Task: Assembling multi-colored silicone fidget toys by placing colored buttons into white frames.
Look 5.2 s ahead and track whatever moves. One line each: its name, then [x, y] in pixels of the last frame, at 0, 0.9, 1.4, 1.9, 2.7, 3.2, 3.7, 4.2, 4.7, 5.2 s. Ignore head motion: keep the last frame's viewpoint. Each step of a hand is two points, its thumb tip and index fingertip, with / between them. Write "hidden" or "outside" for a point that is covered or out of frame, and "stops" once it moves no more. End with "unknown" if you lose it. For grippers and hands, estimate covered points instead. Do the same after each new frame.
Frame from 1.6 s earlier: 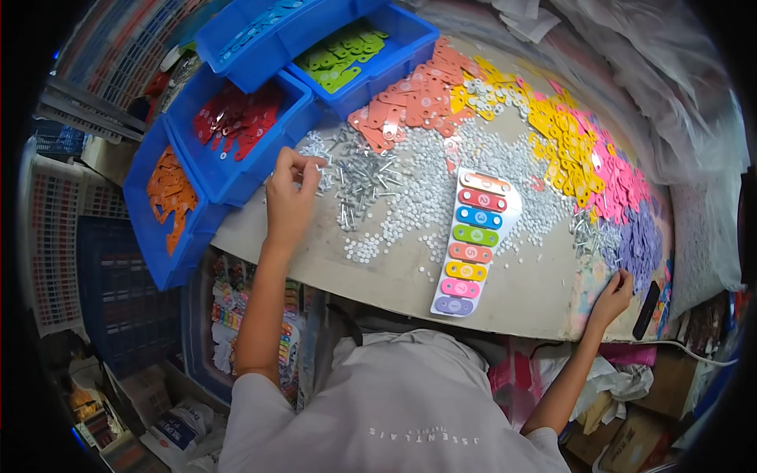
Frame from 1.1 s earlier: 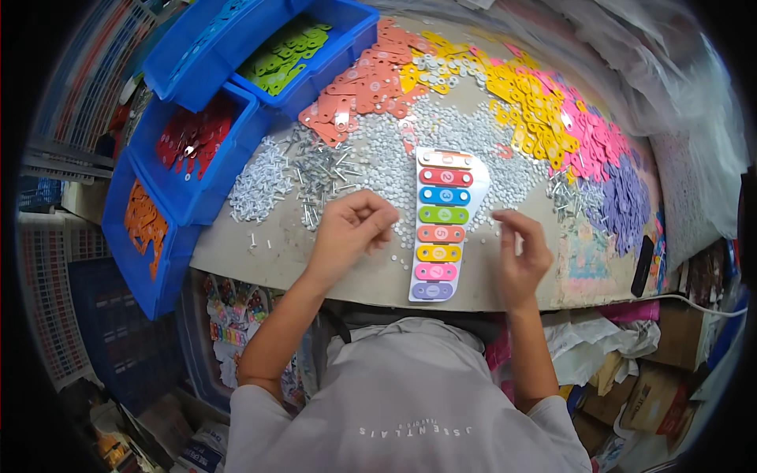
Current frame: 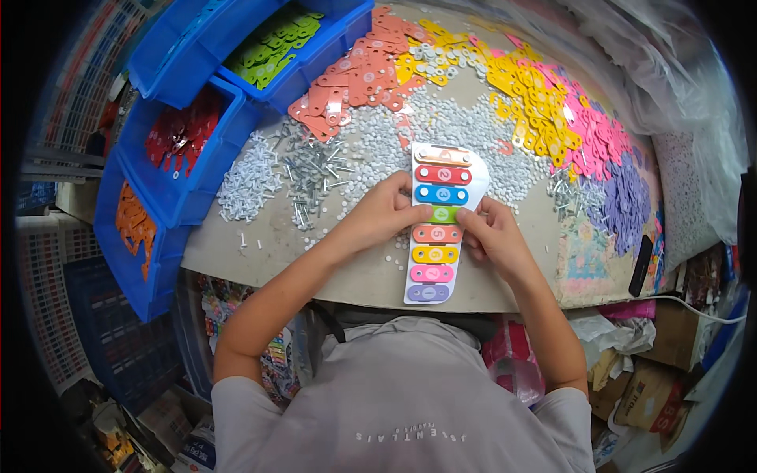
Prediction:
left hand: [428, 212]/[424, 195] [348, 217]/[349, 212] [278, 177]/[273, 176] [271, 178]/[268, 175] [413, 232]/[417, 230] [419, 232]/[420, 233] [428, 233]/[405, 207] [435, 235]/[412, 206] [431, 232]/[414, 204] [280, 182]/[276, 180]
right hand: [457, 213]/[458, 218] [602, 238]/[608, 232] [599, 232]/[601, 226] [528, 226]/[527, 222] [459, 238]/[463, 236] [457, 231]/[468, 239] [454, 232]/[453, 247] [451, 233]/[448, 247] [456, 229]/[456, 248] [488, 240]/[483, 246]

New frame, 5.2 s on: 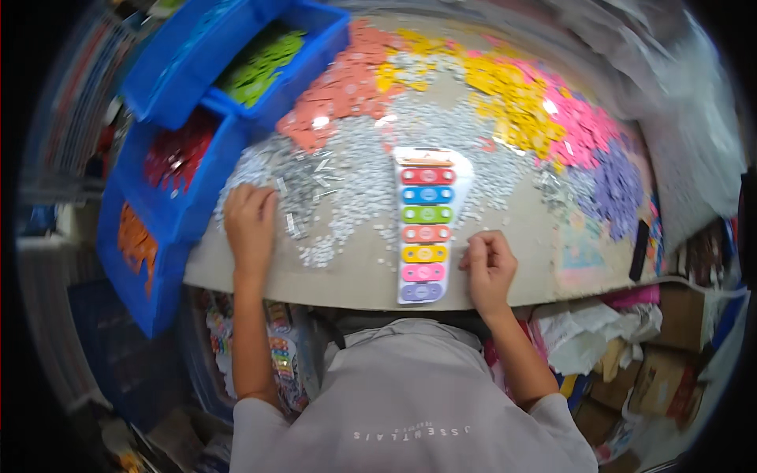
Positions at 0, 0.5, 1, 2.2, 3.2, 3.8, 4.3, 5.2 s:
left hand: [273, 196]/[269, 193] [272, 197]/[269, 192] [364, 258]/[368, 251] [412, 255]/[396, 233] [395, 239]/[394, 240] [281, 200]/[279, 195] [280, 213]/[278, 206] [408, 273]/[410, 270]
right hand: [478, 237]/[474, 244] [605, 233]/[608, 232] [612, 226]/[612, 228] [439, 252]/[445, 247] [577, 213]/[578, 210] [601, 217]/[604, 219] [588, 227]/[586, 221] [453, 270]/[447, 265]

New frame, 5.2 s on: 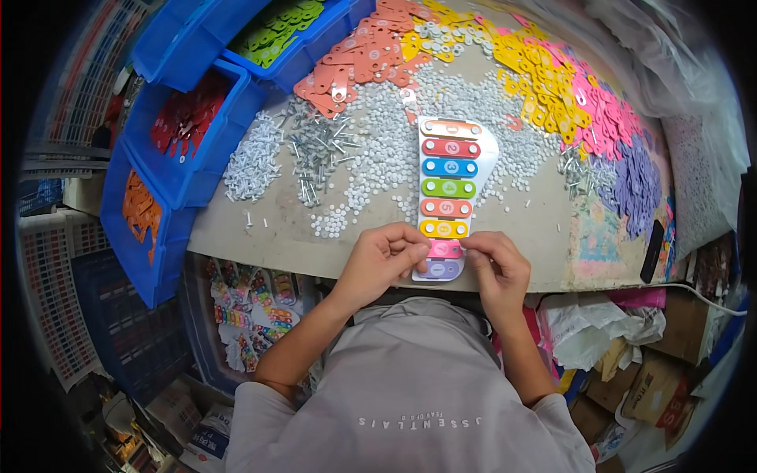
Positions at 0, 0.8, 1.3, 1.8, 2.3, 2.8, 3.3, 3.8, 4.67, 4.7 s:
left hand: [425, 249]/[428, 246] [428, 249]/[416, 226] [426, 254]/[419, 217] [429, 246]/[423, 216] [422, 223]/[421, 211] [274, 173]/[274, 168] [274, 175]/[270, 167] [374, 234]/[376, 227] [423, 273]/[422, 258] [424, 271]/[419, 250]
right hand: [472, 249]/[466, 244] [466, 256]/[464, 250] [446, 255]/[449, 251] [455, 245]/[456, 251] [601, 192]/[602, 193] [596, 204]/[598, 198] [518, 238]/[521, 238] [456, 273]/[466, 272] [453, 272]/[465, 260] [451, 272]/[463, 261]

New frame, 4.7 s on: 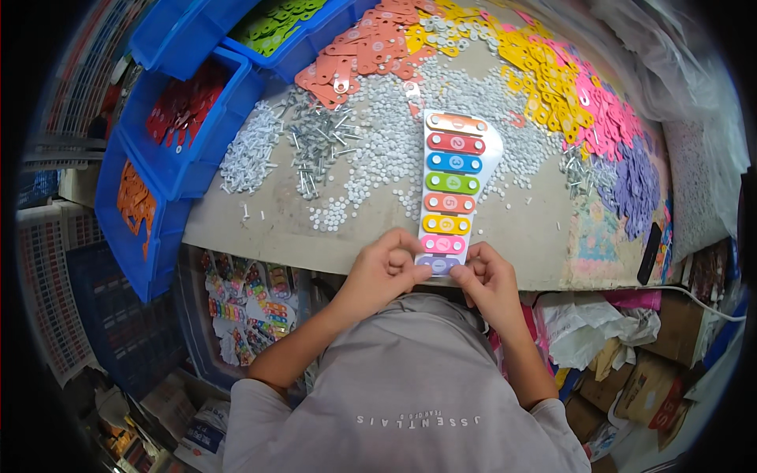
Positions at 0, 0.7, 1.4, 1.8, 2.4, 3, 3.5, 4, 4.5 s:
rainbow toy xylophone: [452, 193] [458, 188] [254, 291] [243, 329] hidden hidden hidden hidden hidden
white plastic frame: hidden hidden hidden hidden hidden outside outside [586, 36] [476, 262]
left hand: [423, 267]/[418, 246] [440, 259]/[430, 219] [293, 298]/[269, 289] [265, 336]/[241, 338] [325, 262]/[322, 258] [386, 243]/[392, 238] [387, 244]/[392, 234] [391, 235]/[394, 231] [421, 280]/[413, 213]
right hand: [451, 269]/[462, 258] [458, 256]/[465, 253] [357, 325]/[342, 316] [402, 265]/[398, 258] [432, 230]/[435, 228] outside outside [610, 55]/[622, 40] [494, 203]/[477, 178]

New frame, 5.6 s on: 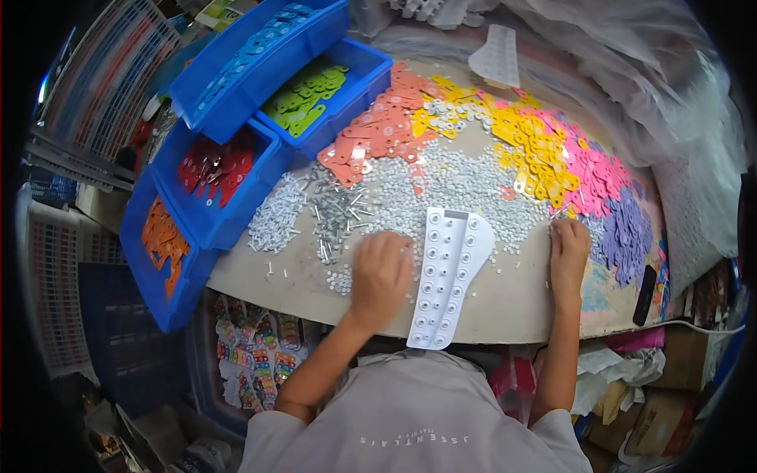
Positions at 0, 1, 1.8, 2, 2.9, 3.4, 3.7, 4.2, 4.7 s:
left hand: [408, 253]/[404, 238] [354, 234]/[355, 226] [403, 238]/[408, 228] [440, 236]/[442, 229] [452, 238]/[452, 233] [360, 208]/[358, 204] [367, 215]/[367, 211] [364, 215]/[362, 209] [414, 253]/[409, 243]
right hand: [558, 235]/[559, 225] [459, 222]/[464, 219] [566, 240]/[569, 233] [564, 239]/[566, 234] [522, 244]/[522, 241] [515, 264]/[518, 264] [506, 259]/[496, 249] [456, 258]/[458, 254] [459, 256]/[460, 253]

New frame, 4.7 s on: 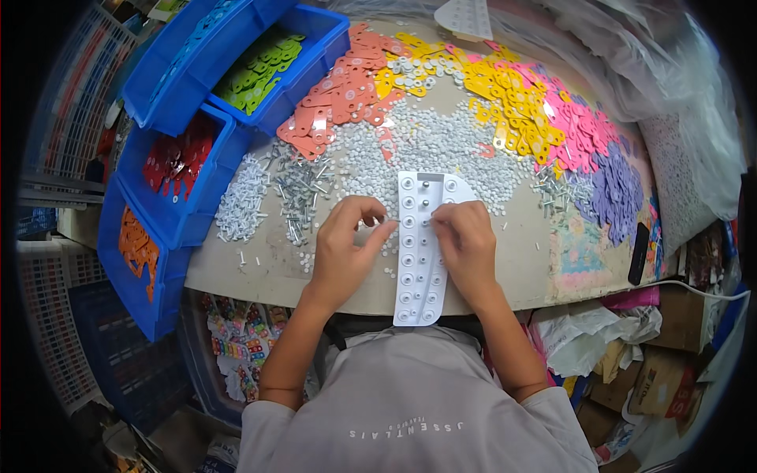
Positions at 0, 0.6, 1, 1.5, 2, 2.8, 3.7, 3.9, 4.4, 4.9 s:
left hand: [390, 225]/[383, 215] [418, 240]/[411, 232] [425, 238]/[419, 232] [353, 203]/[349, 198] [352, 219]/[349, 214] [415, 275]/[414, 269] [425, 291]/[424, 275] [381, 281]/[379, 273] [128, 156]/[116, 149] [298, 222]/[297, 215]
right hand: [440, 223]/[441, 220] [492, 215]/[493, 201] [549, 208]/[550, 198] [540, 210]/[538, 204] [436, 260]/[441, 256] [520, 219]/[526, 213] [448, 279]/[447, 273] [462, 264]/[460, 260] [566, 211]/[573, 200] [562, 207]/[565, 206]

